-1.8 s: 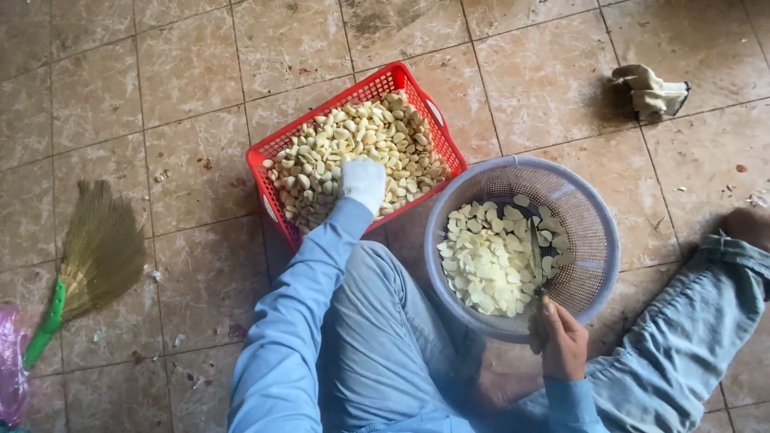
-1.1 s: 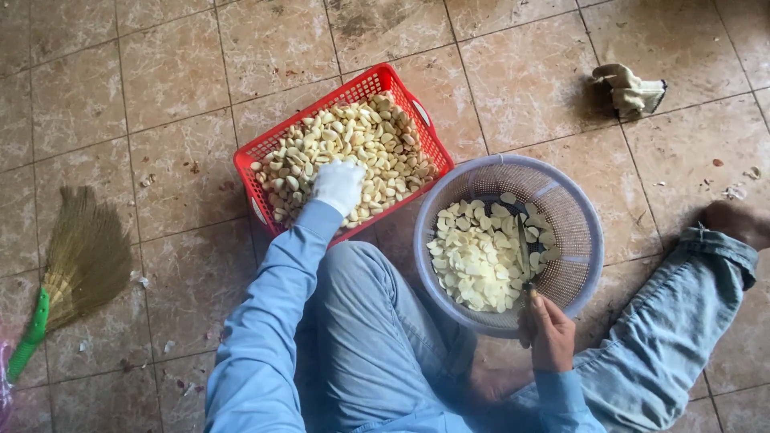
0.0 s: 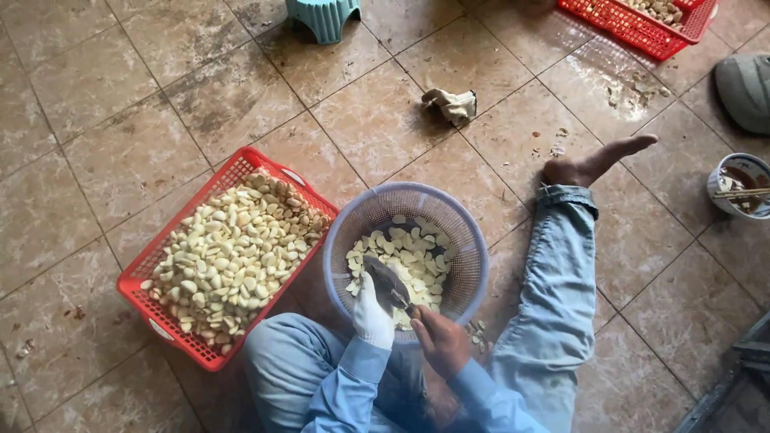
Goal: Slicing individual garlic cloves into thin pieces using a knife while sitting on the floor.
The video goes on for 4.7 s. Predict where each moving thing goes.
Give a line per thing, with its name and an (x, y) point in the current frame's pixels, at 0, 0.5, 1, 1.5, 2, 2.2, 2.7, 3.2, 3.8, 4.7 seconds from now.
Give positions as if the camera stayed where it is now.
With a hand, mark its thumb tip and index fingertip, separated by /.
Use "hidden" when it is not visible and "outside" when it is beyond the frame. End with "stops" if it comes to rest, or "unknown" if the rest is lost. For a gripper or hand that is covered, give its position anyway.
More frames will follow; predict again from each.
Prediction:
wide-bladed slicing knife with wooden handle: (395, 292) (388, 294) (389, 289) (391, 278) (394, 274) (397, 281) (407, 269) (420, 277) stops
left hand: (386, 292)/(366, 271) (387, 294)/(369, 273) (355, 272)/(373, 262) (360, 280)/(375, 273) (360, 274)/(376, 268) (390, 289)/(378, 272) (362, 261)/(396, 255) (392, 316)/(391, 306) (225, 258)/(226, 262) (404, 321)/(405, 298)
right hand: (416, 324)/(415, 312) (411, 319)/(413, 304) (408, 318)/(410, 305) (408, 308)/(411, 297) (409, 302)/(415, 291) (410, 309)/(415, 297) (423, 297)/(429, 283) (438, 301)/(442, 287) (439, 307)/(441, 290) (416, 316)/(422, 291)

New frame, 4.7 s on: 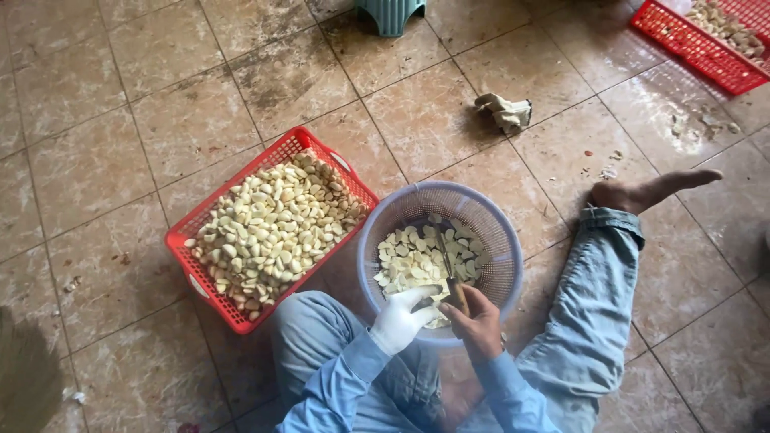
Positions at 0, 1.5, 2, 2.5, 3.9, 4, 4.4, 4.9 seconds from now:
wide-bladed slicing knife with wooden handle: (449, 267) (413, 281) (418, 279) (420, 279) (454, 277) (453, 277) (452, 276) (440, 278)
peeled garlic clove: (440, 292) (404, 282) (410, 282) (412, 280) hidden hidden hidden hidden
left hand: (433, 312)/(436, 290) (391, 258)/(408, 263) (392, 244)/(412, 252) (392, 254)/(412, 248) (249, 227)/(245, 215) (253, 222)/(247, 215) (248, 229)/(246, 229) (365, 260)/(370, 249)
right hand: (443, 310)/(452, 286) (428, 309)/(433, 298) (429, 308)/(435, 296) (433, 310)/(439, 297) (467, 307)/(475, 291) (468, 308)/(476, 291) (467, 307)/(476, 292) (453, 320)/(460, 300)

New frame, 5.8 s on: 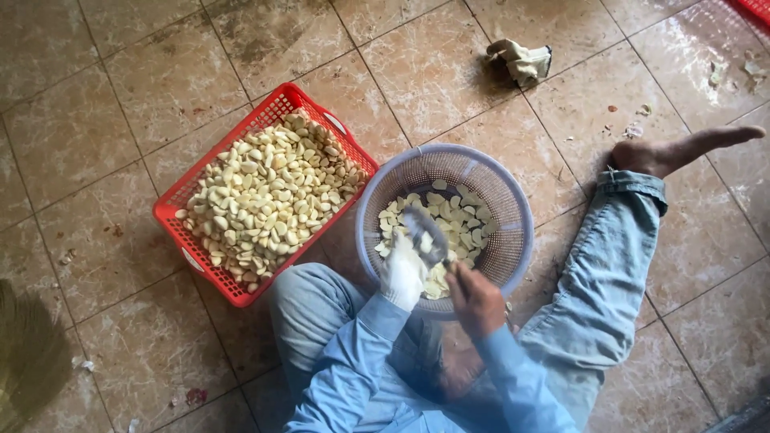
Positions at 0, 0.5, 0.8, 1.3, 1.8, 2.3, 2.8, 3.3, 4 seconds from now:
wide-bladed slicing knife with wooden handle: (432, 242) (426, 243) (426, 247) (443, 227) (438, 233) (455, 236) (464, 236) (455, 241) (440, 249)
peeled garlic clove: hidden hidden hidden hidden hidden hidden hidden (369, 251) (426, 296)
left hand: (400, 228)/(421, 226) (403, 221)/(410, 220) (393, 219)/(406, 220) (399, 228)/(426, 233) (431, 228)/(433, 248) (428, 283)/(428, 261) (229, 177)/(217, 166) (365, 259)/(365, 249) (419, 304)/(419, 300)
right hand: (444, 275)/(452, 263) (440, 278)/(448, 264) (440, 279)/(447, 266) (454, 263)/(464, 248) (454, 270)/(463, 254) (472, 267)/(478, 251) (480, 269)/(489, 253) (447, 279)/(463, 256) (429, 299)/(447, 274)

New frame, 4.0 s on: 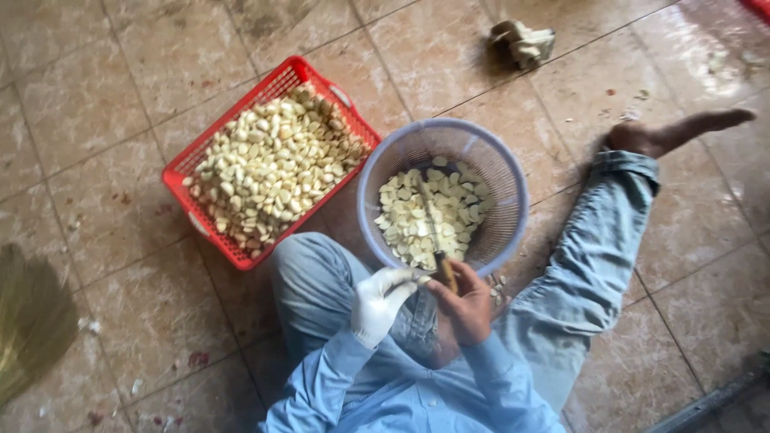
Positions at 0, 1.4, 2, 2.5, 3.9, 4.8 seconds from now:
wide-bladed slicing knife with wooden handle: (436, 235) (424, 246) (420, 242) (416, 239) (424, 221) (429, 219)
left hand: (415, 286)/(416, 281) (425, 294)/(431, 285) (424, 294)/(423, 275) (417, 277)/(422, 263) (392, 198)/(409, 193) (396, 194)/(414, 191)
right hand: (425, 283)/(442, 259) (434, 294)/(443, 266) (432, 289)/(442, 264) (423, 284)/(436, 261) (444, 253)/(444, 239) (446, 252)/(446, 240)

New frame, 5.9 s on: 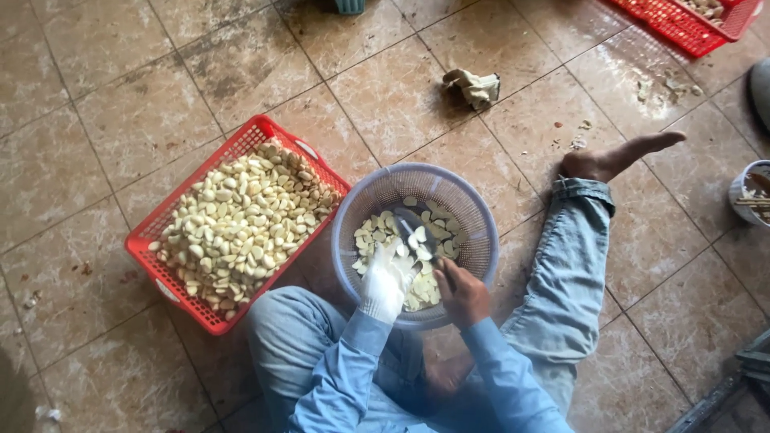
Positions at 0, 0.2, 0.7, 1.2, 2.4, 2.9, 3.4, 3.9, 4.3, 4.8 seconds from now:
wide-bladed slicing knife with wooden handle: (422, 242) (426, 242) (434, 249) (434, 252) (414, 265) (402, 265) (382, 299) (391, 279) (403, 271) (395, 266)
peeled garlic clove: hidden hidden hidden hidden (372, 284) (385, 296) (382, 292) (380, 288) (387, 290) (395, 291)
left hand: (371, 241)/(397, 238) (388, 246)/(393, 235) (389, 289)/(388, 281) (189, 210)/(184, 201) (370, 296)/(365, 278) (391, 303)/(393, 293) (341, 274)/(359, 273) (355, 260)/(372, 265) (369, 264)/(388, 265) (379, 268)/(391, 273)
right hand: (436, 274)/(443, 260) (441, 279)/(449, 263) (448, 283)/(456, 264) (452, 287)/(459, 268) (418, 298)/(419, 281) (396, 313)/(406, 287) (409, 324)/(411, 311) (409, 310)/(413, 296) (418, 303)/(424, 288) (397, 311)/(412, 286)

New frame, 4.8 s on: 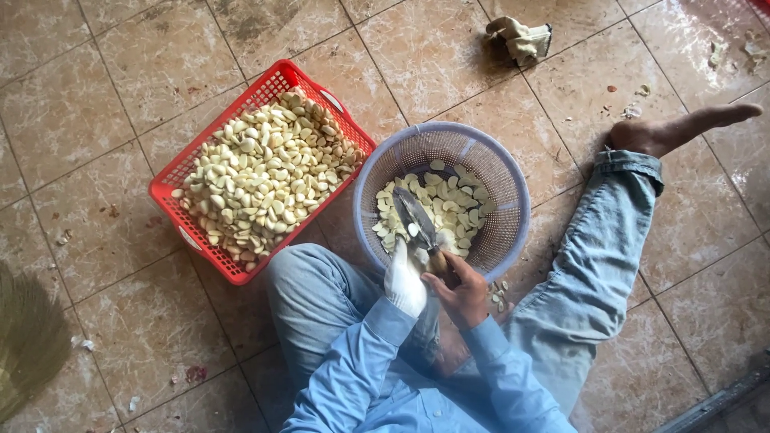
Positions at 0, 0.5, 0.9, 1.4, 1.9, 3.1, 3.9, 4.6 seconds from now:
wide-bladed slicing knife with wooden handle: (422, 230) (431, 218) (422, 257) (421, 244) (423, 233) (427, 222) (431, 218) (444, 213)
left hand: (406, 229)/(418, 236) (429, 250)/(432, 245) (377, 221)/(397, 222) (392, 225)/(402, 223) (400, 228)/(410, 221) (389, 210)/(415, 209) (392, 202)/(412, 200) (399, 216)/(423, 221)
right hand: (420, 276)/(439, 252) (445, 262)/(449, 239) (448, 287)/(450, 270) (439, 278)/(442, 261) (436, 268)/(443, 255) (442, 254)/(446, 244) (446, 250)/(452, 237) (455, 247)/(464, 232)

